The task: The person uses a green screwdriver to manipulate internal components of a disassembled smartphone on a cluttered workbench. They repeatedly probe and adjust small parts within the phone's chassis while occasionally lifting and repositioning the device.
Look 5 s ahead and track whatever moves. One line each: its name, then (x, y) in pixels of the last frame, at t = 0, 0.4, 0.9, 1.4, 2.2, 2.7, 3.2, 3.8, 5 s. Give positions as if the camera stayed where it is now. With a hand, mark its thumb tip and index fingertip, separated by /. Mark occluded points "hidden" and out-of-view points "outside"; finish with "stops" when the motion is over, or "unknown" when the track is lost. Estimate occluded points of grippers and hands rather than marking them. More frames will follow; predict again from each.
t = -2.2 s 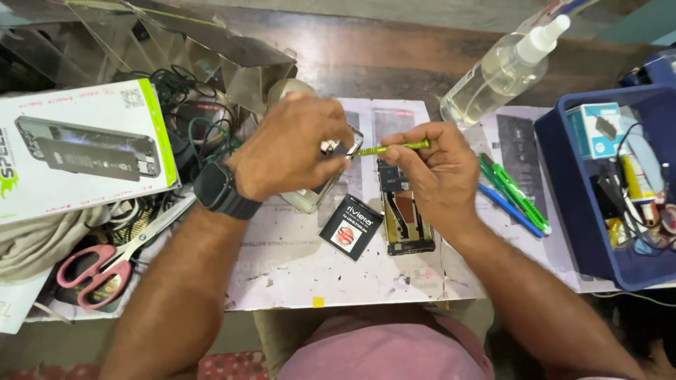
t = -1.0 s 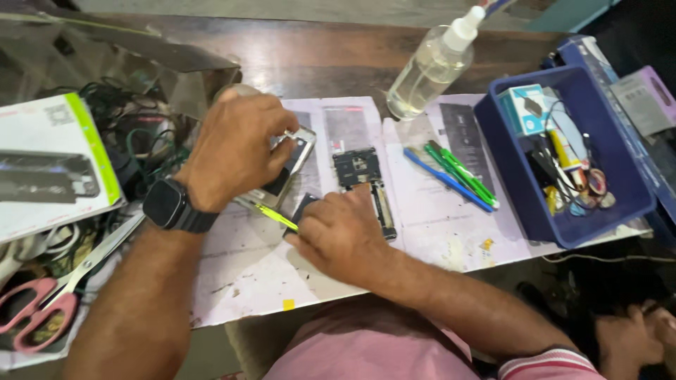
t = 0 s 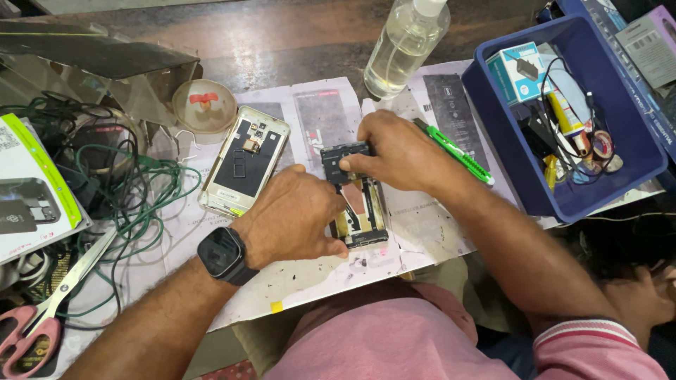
white smartphone with exposed internals: (354, 195) (358, 182) (345, 172) (344, 168) (346, 167) (349, 165) (350, 174) (360, 183) (356, 185)
left hand: (342, 256)/(329, 220) (344, 180)/(314, 165) (333, 171)/(319, 171) (326, 159)/(326, 157) (333, 171)/(329, 169) (339, 185)/(333, 179) (348, 201)/(332, 186) (348, 215)/(338, 193) (348, 214)/(337, 191)
right hand: (349, 166)/(368, 144) (364, 157)/(369, 124) (362, 165)/(356, 137) (363, 167)/(359, 145) (367, 161)/(361, 156) (363, 167)/(361, 158) (363, 185)/(362, 167) (374, 207)/(365, 179) (366, 201)/(363, 178)

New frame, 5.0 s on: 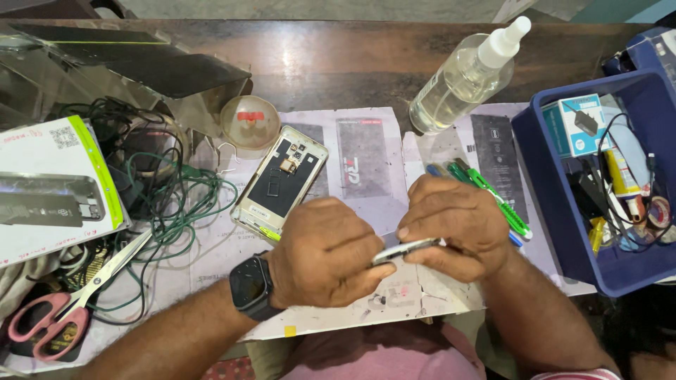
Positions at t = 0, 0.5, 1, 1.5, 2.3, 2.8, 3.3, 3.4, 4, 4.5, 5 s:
white smartphone with exposed internals: (402, 249) (397, 235) (402, 235) (382, 232) (388, 225) (400, 244) (389, 232) (387, 231) (387, 225) (389, 209) (391, 223)
left hand: (387, 271)/(380, 247) (378, 251)/(374, 237) (385, 253)/(383, 234) (367, 210)/(356, 217) (363, 200)/(352, 212) (391, 225)/(391, 209) (395, 232)/(391, 220) (397, 236)/(391, 219) (400, 234)/(388, 211) (375, 199)/(352, 213) (383, 214)/(371, 218)
right hand: (407, 256)/(406, 233) (408, 240)/(410, 221) (414, 233)/(417, 220) (411, 208)/(407, 210) (406, 215)/(405, 206) (393, 244)/(400, 234) (391, 248)/(407, 243) (388, 244)/(409, 242) (389, 237)/(404, 232) (413, 195)/(418, 199) (410, 200)/(403, 187)

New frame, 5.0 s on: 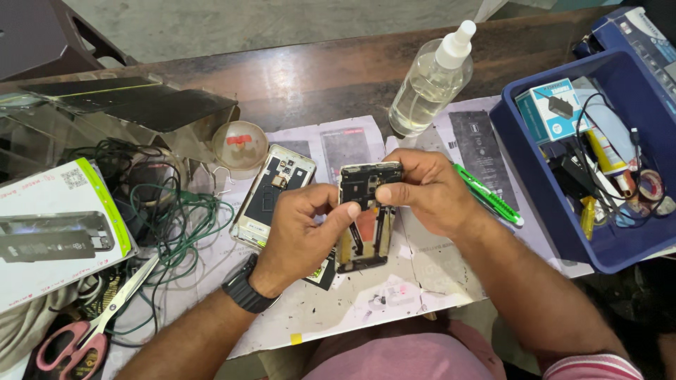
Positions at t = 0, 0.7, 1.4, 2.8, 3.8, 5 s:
white smartphone with exposed internals: (367, 215) (370, 232) (363, 223) (388, 233) (382, 233) (379, 210)
left hand: (356, 208)/(348, 213) (364, 226)/(354, 229) (350, 205)/(345, 215) (270, 153)/(267, 157) (285, 161)/(273, 168) (249, 150)/(275, 140)
right hand: (381, 192)/(375, 181) (367, 205)/(366, 203) (369, 210)/(370, 199) (388, 189)/(378, 190) (379, 196)/(369, 190) (412, 206)/(334, 197)

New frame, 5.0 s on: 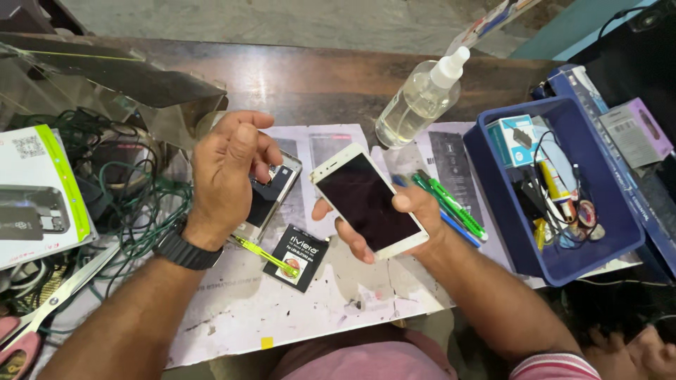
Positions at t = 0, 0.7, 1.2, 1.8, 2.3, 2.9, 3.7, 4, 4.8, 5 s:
white smartphone with exposed internals: (369, 202) (373, 197) (381, 208) (364, 204) (340, 198) (340, 204) (340, 211) (340, 212) stops
left hand: (248, 127)/(270, 124) (270, 140)/(284, 134) (282, 146)/(293, 142) (294, 157)/(303, 152) (311, 178)/(316, 167) (309, 184)/(315, 170) (312, 193)/(319, 177) stops
right hand: (402, 198)/(323, 186) (408, 189)/(331, 181) (419, 198)/(333, 187) (381, 224)/(334, 163) (351, 201)/(357, 146) (363, 184)/(360, 147) (360, 183)/(351, 156) (360, 182)/(350, 158) (366, 177)/(352, 164) (368, 181)/(356, 165)

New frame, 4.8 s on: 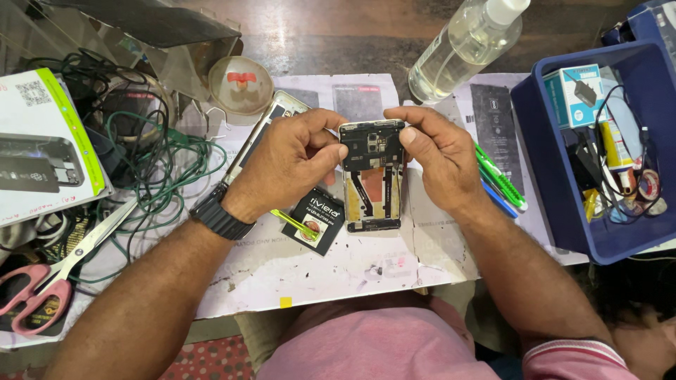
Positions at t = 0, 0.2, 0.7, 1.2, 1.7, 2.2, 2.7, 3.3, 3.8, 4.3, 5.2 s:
white smartphone with exposed internals: (373, 175) (376, 175) (388, 182) (384, 193) stops
left hand: (342, 151)/(351, 135) (344, 150)/(352, 133) (355, 146)/(344, 110) (354, 144)/(344, 118) (351, 139)/(343, 119) (329, 135)/(326, 116) unknown
right hand: (405, 132)/(389, 117) (406, 138)/(393, 119) (402, 143)/(392, 125) (395, 154)/(394, 138) (399, 155)/(403, 142) (383, 145)/(395, 133) (382, 136)/(393, 117) (384, 150)/(392, 143) (376, 149)/(385, 142) (374, 156)/(382, 147) (376, 165)/(386, 154)

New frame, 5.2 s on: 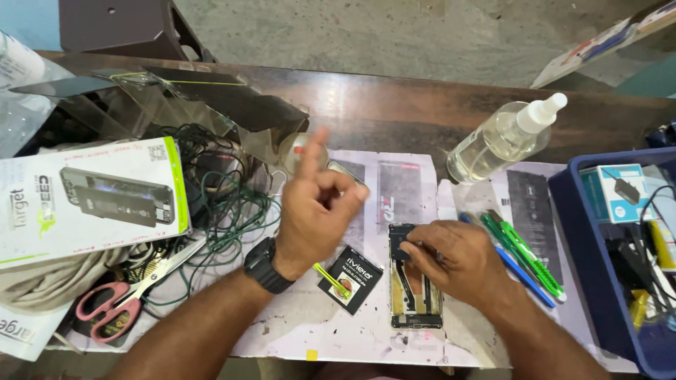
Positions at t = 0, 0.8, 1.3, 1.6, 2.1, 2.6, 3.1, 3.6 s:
left hand: (359, 192)/(326, 136) (376, 205)/(376, 189) (372, 206)/(371, 194) (374, 202)/(374, 191) (373, 203)/(374, 192) (371, 201)/(371, 191) (373, 194)/(374, 185) (355, 188)/(349, 185)
right hand: (405, 249)/(414, 239) (418, 238)/(420, 231) (408, 230)/(411, 221) (410, 225)/(415, 220) (408, 226)/(414, 222) (408, 226)/(415, 222) (414, 221)/(419, 217) (383, 278)/(381, 261)

